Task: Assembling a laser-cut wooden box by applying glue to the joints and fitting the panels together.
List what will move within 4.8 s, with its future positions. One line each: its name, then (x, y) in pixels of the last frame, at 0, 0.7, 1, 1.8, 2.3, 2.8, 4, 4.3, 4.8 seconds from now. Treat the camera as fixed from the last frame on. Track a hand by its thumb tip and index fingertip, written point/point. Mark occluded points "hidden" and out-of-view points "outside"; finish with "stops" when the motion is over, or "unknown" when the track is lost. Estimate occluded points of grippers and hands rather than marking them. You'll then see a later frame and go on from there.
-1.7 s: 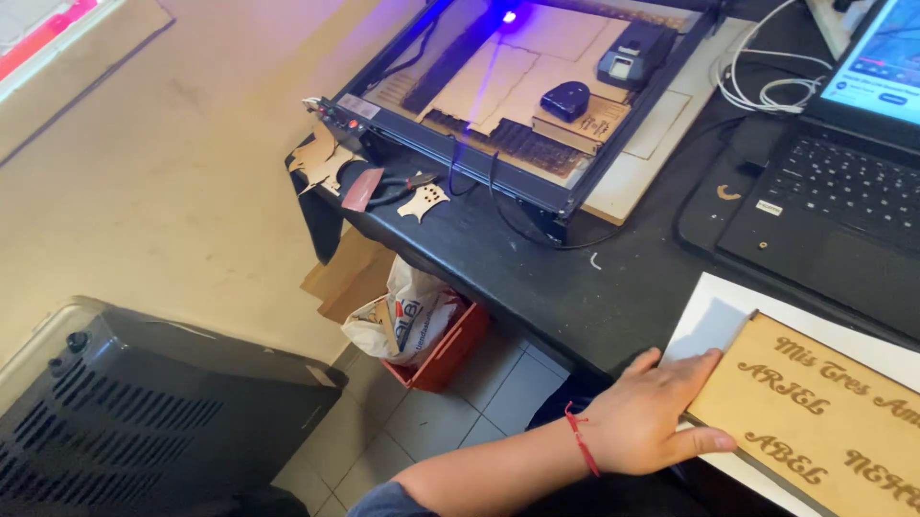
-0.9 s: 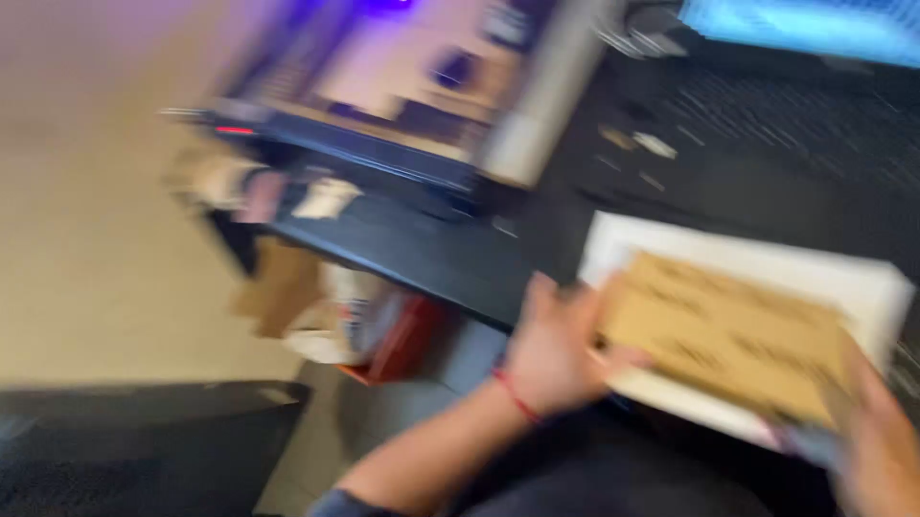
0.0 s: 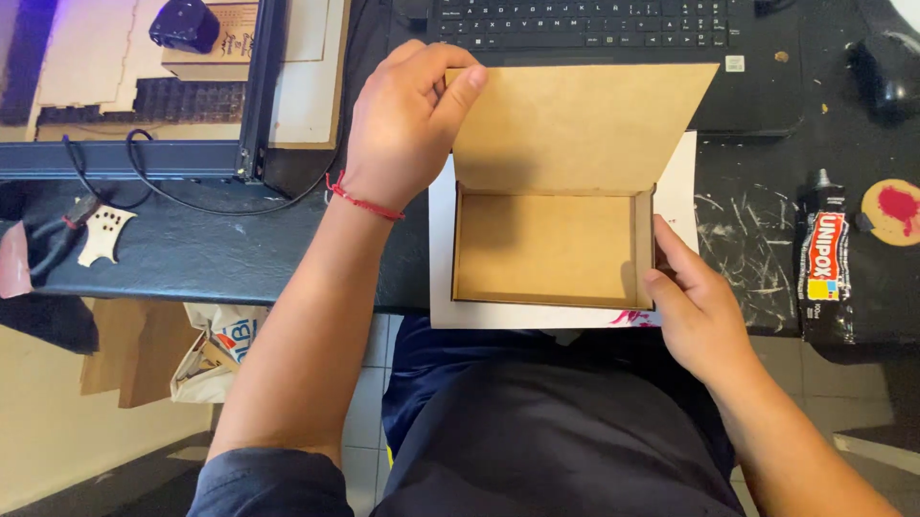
large engraved wooden box: (555, 230) (552, 243) (550, 246) (551, 245) (550, 222) (550, 202) (542, 195) (557, 237) (558, 251)
left hand: (475, 73)/(476, 82) (464, 305)/(466, 283) (476, 318)/(443, 244) (489, 301)/(489, 239) (472, 141)/(477, 111) (491, 175)/(500, 170) (441, 267)/(426, 247) (461, 310)/(430, 297) (436, 327)/(429, 322)
right hand: (656, 274)/(658, 217) (664, 263)/(654, 220) (661, 274)/(658, 226) (619, 322)/(688, 223) (627, 315)/(663, 244) (555, 310)/(550, 266) unknown

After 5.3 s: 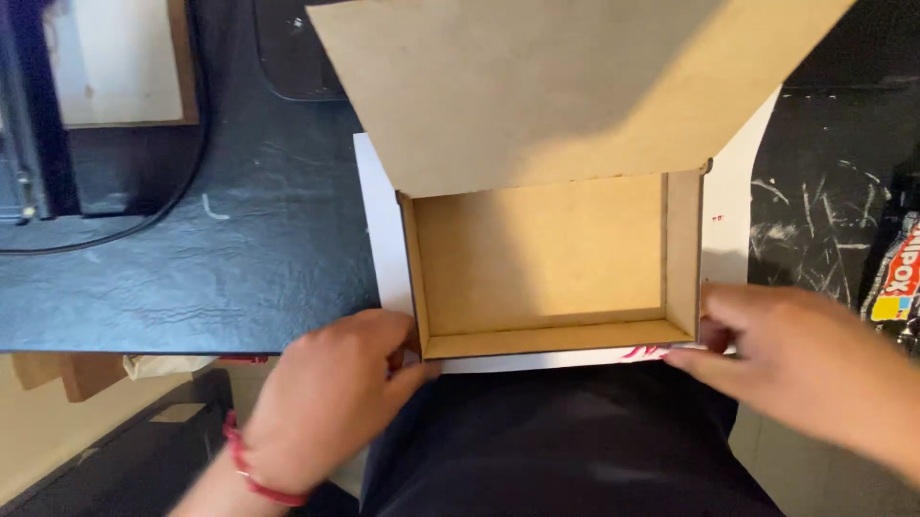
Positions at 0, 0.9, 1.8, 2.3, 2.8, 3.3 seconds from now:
large engraved wooden box: (553, 223) (559, 225) (550, 247) (563, 247) (560, 240) (566, 244)
left hand: (412, 362)/(396, 361) (373, 223)/(409, 190) (415, 258)/(395, 223) (411, 419)/(348, 192) (480, 348)/(390, 261) (482, 339)/(402, 265)
right hand: (676, 353)/(718, 339) (714, 194)/(681, 167) (686, 210)/(651, 194) (807, 226)/(728, 119) (835, 170)/(669, 160) outside/(662, 102)

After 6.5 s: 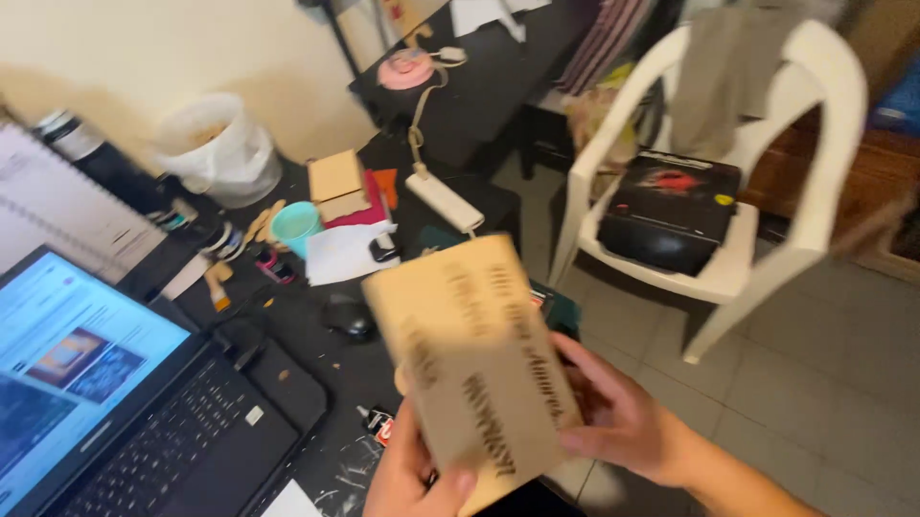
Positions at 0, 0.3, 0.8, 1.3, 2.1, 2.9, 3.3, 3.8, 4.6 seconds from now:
large engraved wooden box: (474, 371) (512, 177) (491, 87) (450, 108) (455, 110) (444, 114) (445, 116) (417, 128) (417, 128)
left hand: (467, 450)/(454, 358) (419, 385)/(405, 322) (330, 382)/(369, 380) (322, 380)/(363, 377) (349, 362)/(367, 366) (364, 368)/(373, 372) (366, 368)/(374, 373) (361, 365)/(369, 373) (166, 508)/(218, 453)
right hand: (558, 431)/(555, 330) (584, 267)/(578, 225) (524, 122)/(551, 115) (525, 117)/(524, 120) (535, 116)/(544, 119) (490, 126)/(506, 100) (500, 111)/(504, 110) (536, 153)/(540, 126) outside/(425, 467)

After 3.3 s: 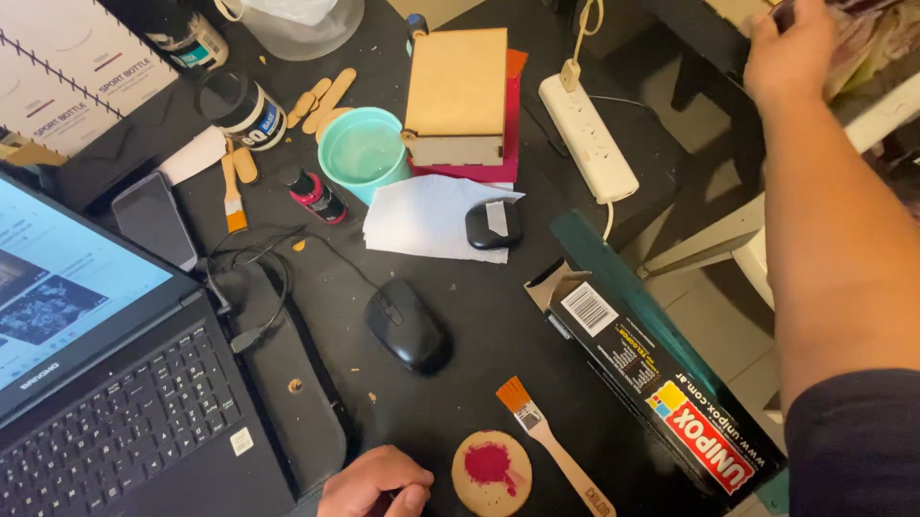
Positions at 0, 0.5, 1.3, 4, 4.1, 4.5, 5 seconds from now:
large engraved wooden box: (733, 17) (713, 51) (713, 51) (713, 51) hidden hidden hidden
small plain wooden box: (457, 96) (457, 96) hidden (426, 129) (324, 424) outside outside
small wooden lid panel: (457, 82) (457, 82) hidden (423, 93) (320, 410) outside outside
left hand: (421, 480)/(430, 478) (417, 484)/(424, 496) outside unknown
right hand: (764, 13)/(774, 12) (809, 129)/(859, 80) outside (446, 246)/(428, 179) outside outside outside

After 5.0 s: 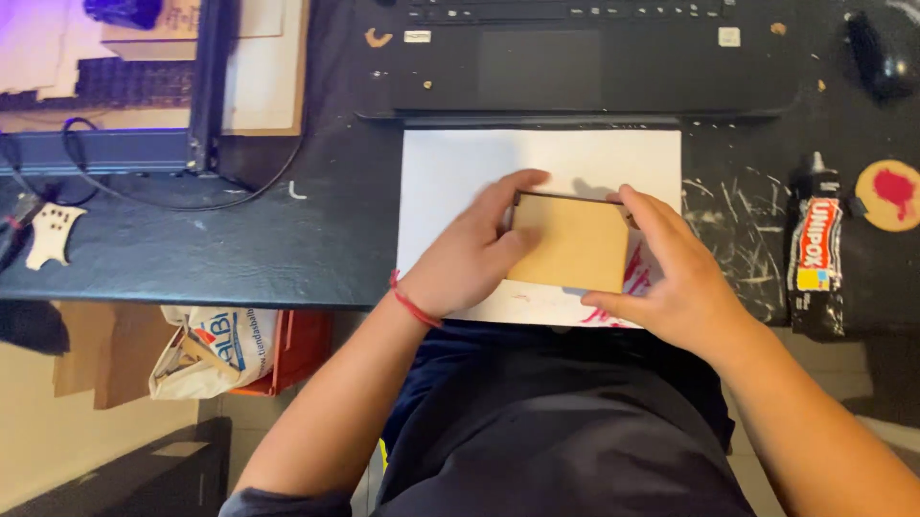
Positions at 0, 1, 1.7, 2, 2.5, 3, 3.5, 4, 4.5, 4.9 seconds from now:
small plain wooden box: (568, 247) (569, 239) (563, 253) (558, 253) (555, 256) (552, 251) (558, 249) (557, 249) (531, 252) (544, 265)
small wooden lid panel: (568, 243) (579, 198) (574, 224) (568, 223) (555, 225) (519, 220) (515, 218) (511, 218) (512, 216) (529, 236)
left hand: (528, 231)/(543, 179) (548, 209)/(558, 184) (512, 240)/(512, 190) (510, 234)/(510, 194) (512, 238)/(511, 194) (499, 243)/(506, 216) (495, 244)/(504, 212) (508, 239)/(500, 205) (493, 243)/(470, 188) (464, 246)/(493, 216)
right hand: (590, 305)/(622, 192) (587, 301)/(640, 171) (585, 241)/(575, 193) (588, 231)/(581, 204) (593, 243)/(586, 206) (611, 236)/(594, 199) (600, 238)/(599, 175) (604, 241)/(601, 189) (574, 254)/(569, 243) (526, 311)/(531, 258)

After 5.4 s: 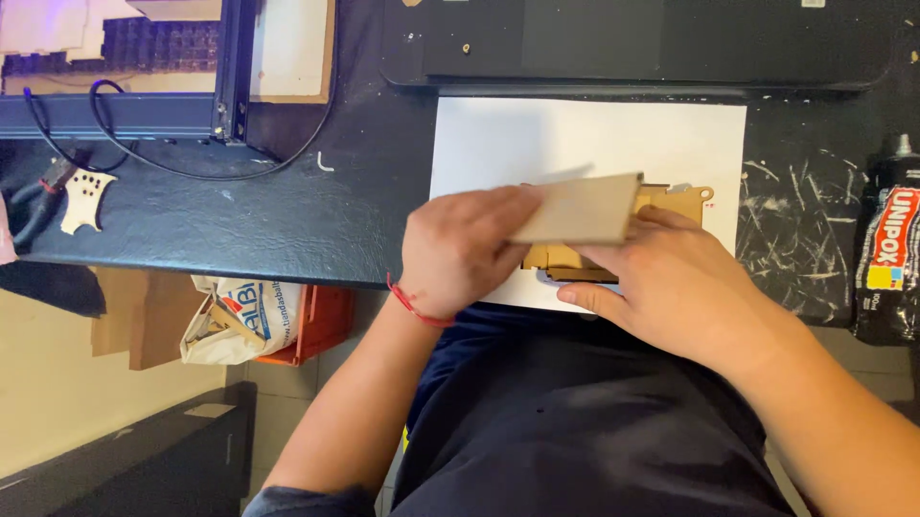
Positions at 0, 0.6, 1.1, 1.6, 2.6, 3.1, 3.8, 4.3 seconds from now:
small plain wooden box: (592, 247) (595, 232) (590, 231) (587, 231) (601, 231) (622, 221) (597, 228) (596, 224)
small wooden lid panel: (572, 210) (546, 147) (530, 118) (499, 111) (436, 161) (431, 155) stops
notched wooden wall panel: hidden (608, 187) (608, 187) (608, 187) (608, 187) (639, 190) (621, 175) (617, 170)
left hand: (532, 229)/(537, 195) (487, 164)/(509, 153) (495, 140)/(504, 141) (462, 139)/(479, 136) (400, 172)/(376, 151) (607, 199)/(605, 196) (599, 195)/(593, 172) (584, 155)/(572, 161)
right hand: (565, 295)/(575, 259) (564, 295)/(567, 240) (564, 300)/(566, 244) (564, 297)/(565, 244) (561, 303)/(571, 239) (557, 294)/(570, 253) (556, 293)/(569, 243) (555, 293)/(568, 239)

